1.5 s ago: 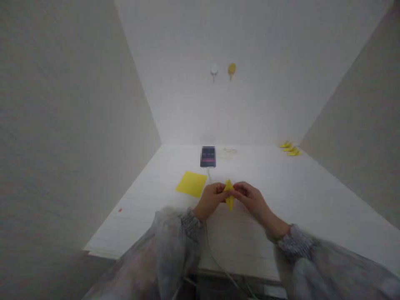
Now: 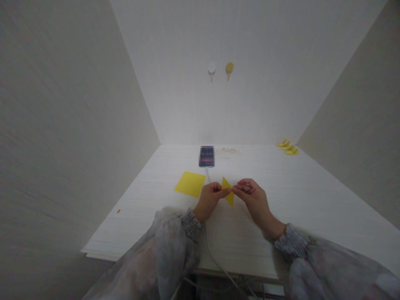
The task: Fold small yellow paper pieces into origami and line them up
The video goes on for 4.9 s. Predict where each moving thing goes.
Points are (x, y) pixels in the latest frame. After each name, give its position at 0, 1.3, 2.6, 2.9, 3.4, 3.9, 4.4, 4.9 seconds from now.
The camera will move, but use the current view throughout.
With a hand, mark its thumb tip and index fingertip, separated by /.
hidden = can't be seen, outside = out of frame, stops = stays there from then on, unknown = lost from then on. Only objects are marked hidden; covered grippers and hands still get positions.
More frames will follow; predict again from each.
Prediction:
left hand: (230, 190)/(225, 193) (221, 181)/(225, 190) (224, 188)/(219, 188) (222, 188)/(219, 189) (226, 189)/(221, 189) (220, 184)/(224, 191) (218, 193)/(229, 190) (224, 205)/(231, 202)
right hand: (234, 189)/(239, 183) (227, 195)/(228, 201) (234, 197)/(237, 200) (237, 196)/(240, 199) (231, 191)/(232, 185) (236, 190)/(240, 190) (234, 196)/(237, 196) (234, 202)/(231, 200)

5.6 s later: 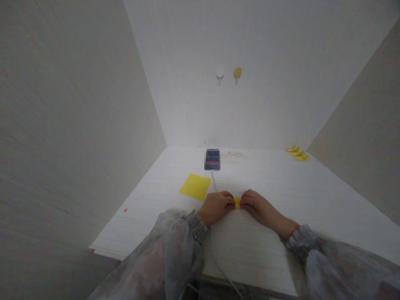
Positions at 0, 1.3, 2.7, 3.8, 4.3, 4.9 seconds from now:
left hand: (235, 206)/(238, 205) (235, 203)/(235, 203) (234, 203)/(235, 203) (234, 201)/(233, 203) (234, 201)/(232, 202) (233, 201)/(233, 195)
right hand: (242, 204)/(238, 207) (241, 205)/(238, 205) (242, 201)/(241, 205) (241, 201)/(241, 203) stops

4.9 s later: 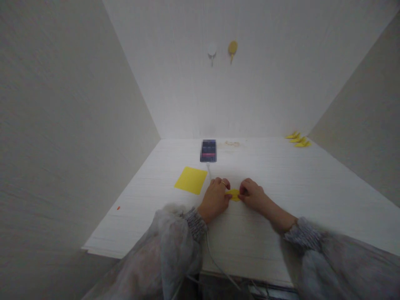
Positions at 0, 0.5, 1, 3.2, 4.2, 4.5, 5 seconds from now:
folded yellow origami paper: (234, 194) (236, 196) (236, 195) (235, 199) (238, 206) stops
left hand: (230, 195)/(230, 189) (230, 195)/(236, 194) (232, 206)/(240, 199) (235, 209)/(241, 195) (234, 201)/(233, 199) (233, 203)/(234, 201) (230, 201)/(235, 201)

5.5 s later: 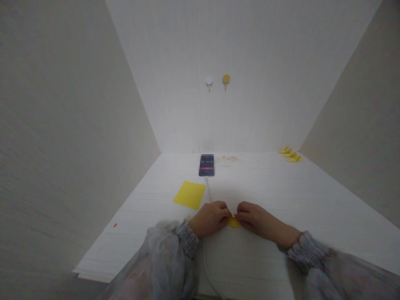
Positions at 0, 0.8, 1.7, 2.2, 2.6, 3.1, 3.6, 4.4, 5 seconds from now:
left hand: (228, 219)/(233, 218) (230, 219)/(232, 220) (229, 221)/(231, 222) (229, 220)/(231, 221) (229, 220)/(229, 222) (227, 219)/(228, 219) (226, 216)/(231, 209) (225, 215)/(231, 212) (229, 216)/(225, 222)

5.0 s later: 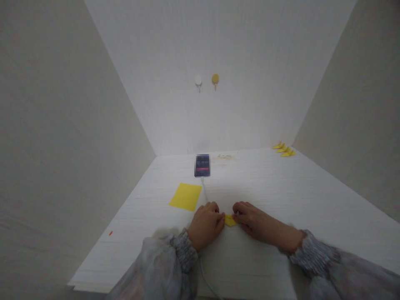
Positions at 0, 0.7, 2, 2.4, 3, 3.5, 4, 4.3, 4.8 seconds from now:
left hand: (225, 216)/(223, 223) (225, 216)/(221, 224) (229, 228)/(231, 223) (230, 227)/(230, 225) (230, 221)/(229, 225) (230, 219)/(228, 223) stops
right hand: (240, 220)/(234, 224) (245, 222)/(237, 226) (234, 224)/(234, 226) (234, 222)/(232, 226) (234, 217)/(231, 220) stops

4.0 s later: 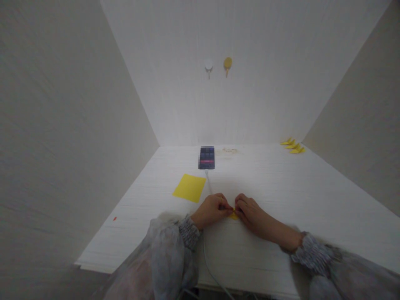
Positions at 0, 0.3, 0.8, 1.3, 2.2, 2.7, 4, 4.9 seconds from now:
right hand: (236, 210)/(235, 213) (236, 210)/(235, 212) (236, 210)/(235, 212) (236, 209)/(235, 211) (239, 209)/(235, 209) (239, 208)/(235, 209) (244, 211)/(241, 211) (247, 213)/(238, 207)

